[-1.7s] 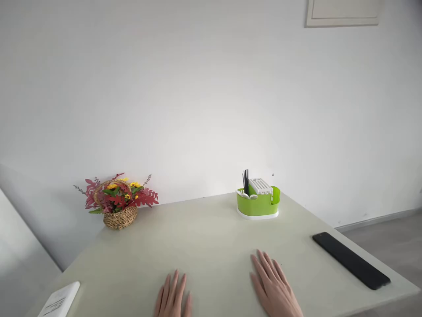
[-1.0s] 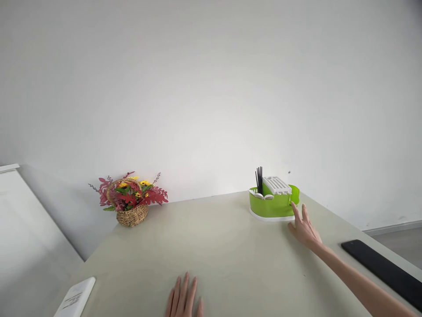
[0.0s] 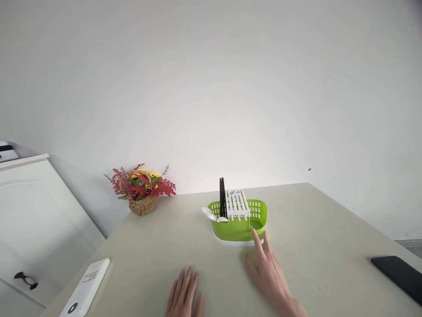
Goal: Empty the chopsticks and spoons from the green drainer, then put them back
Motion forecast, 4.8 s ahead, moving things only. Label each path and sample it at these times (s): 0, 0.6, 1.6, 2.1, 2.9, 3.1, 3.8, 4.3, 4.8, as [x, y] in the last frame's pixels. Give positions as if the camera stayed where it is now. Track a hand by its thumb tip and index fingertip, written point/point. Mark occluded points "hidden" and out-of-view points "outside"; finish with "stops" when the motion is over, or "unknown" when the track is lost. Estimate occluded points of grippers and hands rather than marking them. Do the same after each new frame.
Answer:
green utensil drainer: [237, 224] [234, 232] stops
bunch of black chopsticks: [223, 200] [223, 200] hidden [156, 252] [151, 275] [153, 274] [137, 275] stops
bunch of white spoons: [213, 216] [213, 216] [213, 216] [213, 216] [213, 216] [213, 216] [213, 216] [213, 216] [218, 229]
left hand: [197, 298]/[198, 274] [189, 217]/[188, 212] unknown
right hand: [252, 254]/[252, 229] [257, 267]/[258, 239] [263, 272]/[257, 251] [266, 275]/[257, 264] [265, 278]/[259, 272] [265, 277]/[260, 272] [264, 279]/[259, 273] stops

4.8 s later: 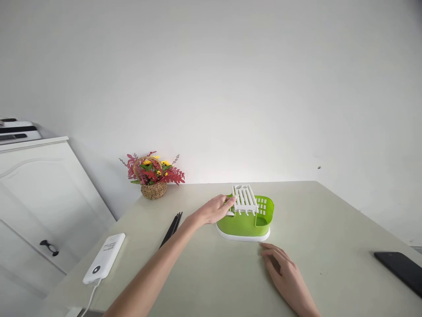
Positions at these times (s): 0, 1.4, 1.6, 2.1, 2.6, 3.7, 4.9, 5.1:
green utensil drainer: [244, 218] [244, 218] [244, 218] [244, 218] [244, 218] [244, 218] [241, 208] [224, 199]
bunch of white spoons: [229, 212] [225, 199] [225, 197] [215, 186] [188, 211] [187, 241] stops
left hand: [236, 203]/[233, 205] [233, 195]/[230, 199] [233, 195]/[230, 198] [209, 169]/[206, 174] [187, 194]/[182, 198] [197, 221]/[193, 224] [252, 200]/[250, 187] [224, 189]/[226, 179]

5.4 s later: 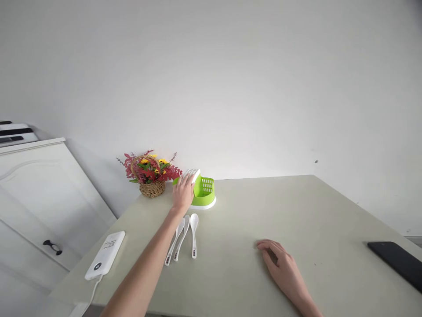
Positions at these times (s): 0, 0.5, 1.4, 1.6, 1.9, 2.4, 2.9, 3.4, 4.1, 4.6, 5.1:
green utensil drainer: [196, 192] [186, 195] stops
left hand: [194, 183]/[196, 175] [199, 197]/[194, 185] [229, 267]/[233, 281] [229, 267]/[232, 282] [222, 267]/[227, 277] [214, 269]/[222, 280] [151, 254]/[151, 255] [153, 254]/[151, 255] [152, 254]/[151, 255] [156, 254]/[152, 256] [160, 255]/[153, 255]

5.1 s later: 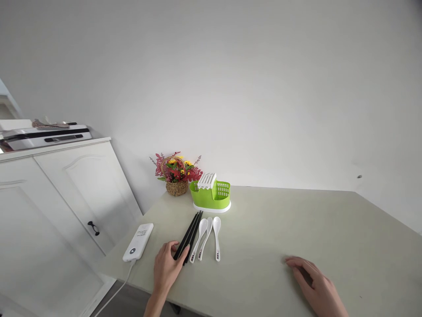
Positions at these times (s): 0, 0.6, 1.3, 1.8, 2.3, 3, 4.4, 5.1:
bunch of black chopsticks: [189, 238] [188, 237] [188, 237] [190, 233] [184, 229] [199, 220] [280, 239] [265, 240]
left hand: [187, 247]/[180, 246] [187, 248]/[180, 247] [187, 247]/[181, 244] [190, 240]/[188, 234] [180, 240]/[181, 233] [216, 220]/[204, 235] [286, 263]/[277, 268] [266, 267]/[260, 245]
right hand: [294, 269]/[288, 266] [294, 269]/[288, 265] [294, 269]/[288, 265] [294, 269]/[288, 266] [293, 269]/[288, 266] [294, 269]/[288, 266] [260, 227]/[269, 246] [249, 229]/[251, 225]

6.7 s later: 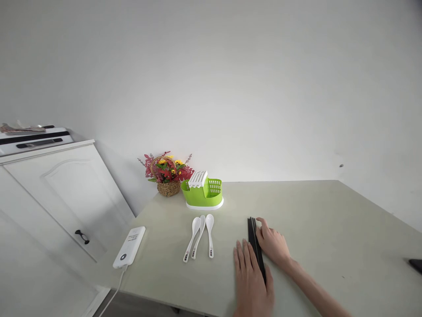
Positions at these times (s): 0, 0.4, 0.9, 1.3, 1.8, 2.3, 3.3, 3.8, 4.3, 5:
left hand: [267, 269]/[252, 243] [260, 267]/[252, 243] [222, 250]/[214, 232] [207, 243]/[194, 230] [198, 243]/[193, 235] [199, 245]/[199, 239] [195, 249]/[200, 241] stops
right hand: [260, 230]/[257, 222] [265, 231]/[262, 226] [269, 236]/[267, 232] stops

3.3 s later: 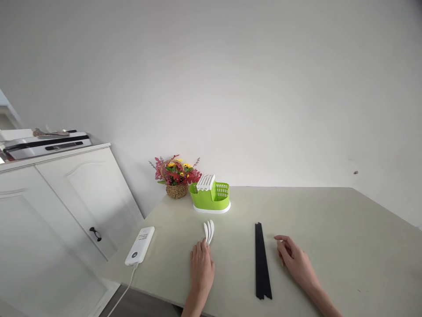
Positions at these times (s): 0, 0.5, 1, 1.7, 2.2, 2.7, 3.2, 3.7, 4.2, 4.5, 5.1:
bunch of white spoons: [208, 235] [208, 235] [207, 236] [207, 236] [232, 237] [290, 248] [296, 248] [295, 247] [294, 247] [296, 250] [303, 263]
left hand: [203, 250]/[208, 243] [203, 251]/[207, 241] [203, 252]/[206, 241] [203, 250]/[207, 241] [230, 254]/[231, 242] unknown
right hand: [278, 244]/[274, 240] [278, 243]/[274, 241] [278, 243]/[274, 241] [278, 243]/[274, 239] [277, 240]/[273, 238] [292, 235]/[286, 226] [295, 231]/[287, 226] [296, 231]/[288, 227] [299, 236]/[291, 233] [301, 238]/[296, 235] [341, 265]/[338, 254]

